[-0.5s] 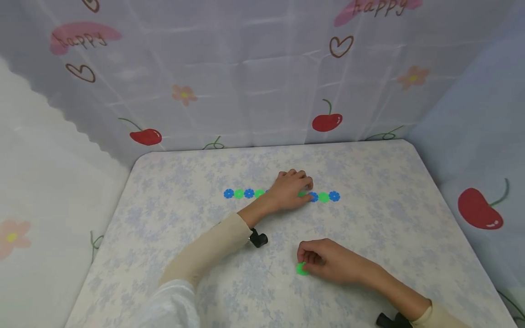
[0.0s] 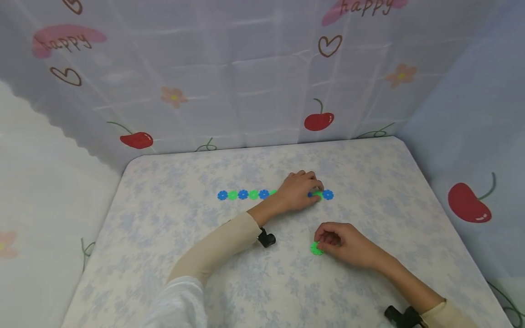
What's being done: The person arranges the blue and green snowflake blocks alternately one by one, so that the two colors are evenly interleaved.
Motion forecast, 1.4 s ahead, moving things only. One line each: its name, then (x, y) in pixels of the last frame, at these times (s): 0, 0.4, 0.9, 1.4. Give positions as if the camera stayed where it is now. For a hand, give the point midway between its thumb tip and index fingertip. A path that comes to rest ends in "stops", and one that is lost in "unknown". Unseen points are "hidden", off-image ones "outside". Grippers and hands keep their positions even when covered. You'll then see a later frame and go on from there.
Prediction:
green snowflake block: (317, 248) (336, 220) (346, 198) (340, 193)
right hand: (319, 245) (339, 217) (351, 194) (344, 190)

